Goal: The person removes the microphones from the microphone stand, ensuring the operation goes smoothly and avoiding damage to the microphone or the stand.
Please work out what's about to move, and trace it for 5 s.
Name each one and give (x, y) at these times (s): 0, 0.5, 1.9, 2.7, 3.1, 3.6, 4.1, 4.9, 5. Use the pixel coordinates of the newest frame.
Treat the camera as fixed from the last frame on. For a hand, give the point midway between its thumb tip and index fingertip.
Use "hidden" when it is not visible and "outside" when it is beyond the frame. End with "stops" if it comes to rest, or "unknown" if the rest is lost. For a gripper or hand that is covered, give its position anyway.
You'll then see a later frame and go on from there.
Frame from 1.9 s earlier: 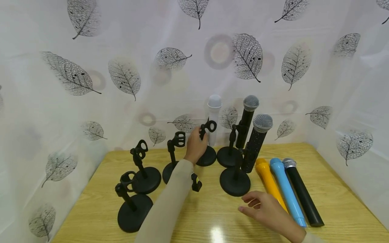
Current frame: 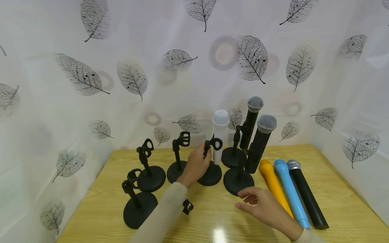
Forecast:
white microphone: (219, 134) (219, 141) (216, 160) (213, 165) (211, 166) (211, 165) (213, 160) stops
black microphone stand with ring clip: (210, 169) (209, 178) (205, 196) (201, 200) stops
left hand: (211, 150) (210, 159) (206, 176) stops
right hand: (236, 201) (232, 187) (215, 163) (212, 168) (210, 170) (208, 167) (211, 161) stops

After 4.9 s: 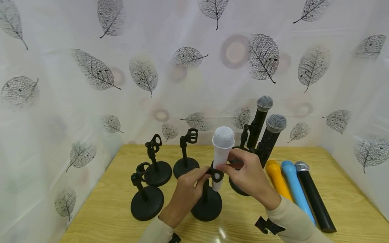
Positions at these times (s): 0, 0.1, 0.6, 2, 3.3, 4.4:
white microphone: (220, 157) (220, 156) (221, 152) (238, 130) (297, 141) (327, 166)
black microphone stand with ring clip: (206, 198) (206, 198) (206, 198) (206, 197) (201, 194) (184, 190)
left hand: (211, 173) (211, 173) (211, 173) (211, 173) (203, 181) (183, 178)
right hand: (218, 162) (218, 161) (219, 157) (237, 136) (296, 138) (325, 156)

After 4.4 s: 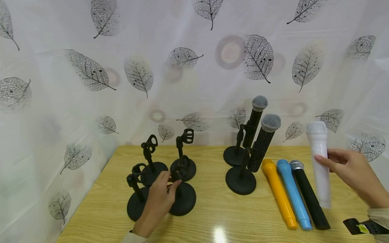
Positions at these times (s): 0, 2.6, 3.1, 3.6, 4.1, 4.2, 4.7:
white microphone: (320, 164) (320, 193) stops
left hand: (180, 178) (183, 189) (220, 188) (236, 171) (249, 157) (250, 156) (248, 159)
right hand: (319, 154) (319, 186) (324, 180) (316, 174) (299, 173) (296, 173) (283, 173)

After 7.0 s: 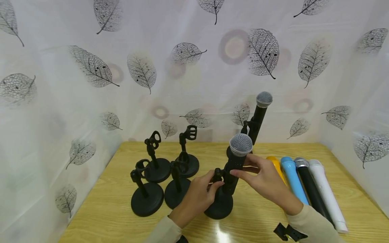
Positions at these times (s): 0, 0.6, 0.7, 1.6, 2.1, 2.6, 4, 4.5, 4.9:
speckled black microphone with silver head: (235, 165) (233, 165) (233, 165) (236, 156) (238, 152) (240, 149) (278, 121) (270, 150) (268, 164)
black microphone stand with ring clip: (219, 198) (219, 199) (218, 199) (218, 199) (218, 199) (218, 198) (218, 198) (219, 191) (220, 183)
left hand: (223, 180) (222, 182) (222, 182) (222, 181) (222, 182) (222, 182) (222, 182) (221, 176) (221, 165)
right hand: (233, 166) (231, 167) (231, 167) (235, 159) (237, 156) (238, 151) (274, 126) (270, 147) (268, 157)

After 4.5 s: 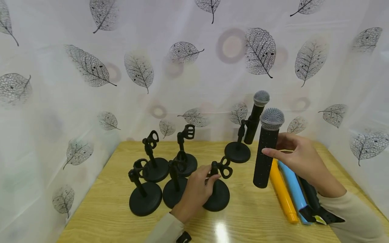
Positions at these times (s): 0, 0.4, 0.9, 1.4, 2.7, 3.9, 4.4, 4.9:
speckled black microphone with silver head: (267, 148) (266, 163) (265, 174) (267, 181) (269, 185) stops
black microphone stand with ring clip: (216, 190) (218, 182) (219, 173) (218, 167) (215, 156) (212, 150) stops
left hand: (219, 174) (219, 164) (219, 156) (219, 150) (214, 137) (220, 154) (239, 144) (241, 131)
right hand: (267, 146) (265, 155) (263, 162) (263, 171) (266, 179) (270, 171) (285, 170) (302, 173)

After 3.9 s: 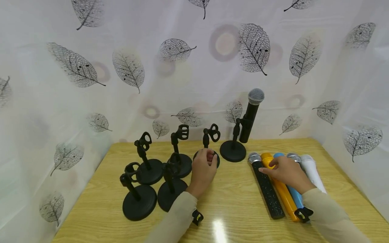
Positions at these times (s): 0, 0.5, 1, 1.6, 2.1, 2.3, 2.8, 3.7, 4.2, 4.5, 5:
plain black microphone with silver head: (250, 115) (250, 115) (250, 115) (251, 118) (252, 123) (254, 126) (254, 132) (251, 142) (247, 149) (244, 152) (236, 157)
black microphone stand with clip: (234, 143) (234, 143) (239, 146) (240, 150) (239, 156) (240, 159) (238, 165) (234, 175) (229, 183) (226, 187) (220, 191)
left hand: (215, 154) (234, 144) (236, 130) (239, 127) (242, 137) (243, 140) (242, 146) (238, 158) (234, 164) (231, 168) (223, 173)
right hand: (265, 170) (281, 168) (298, 171) (302, 174) (300, 174) (299, 173) (293, 171) (270, 162) (255, 157) (246, 155) (233, 156)

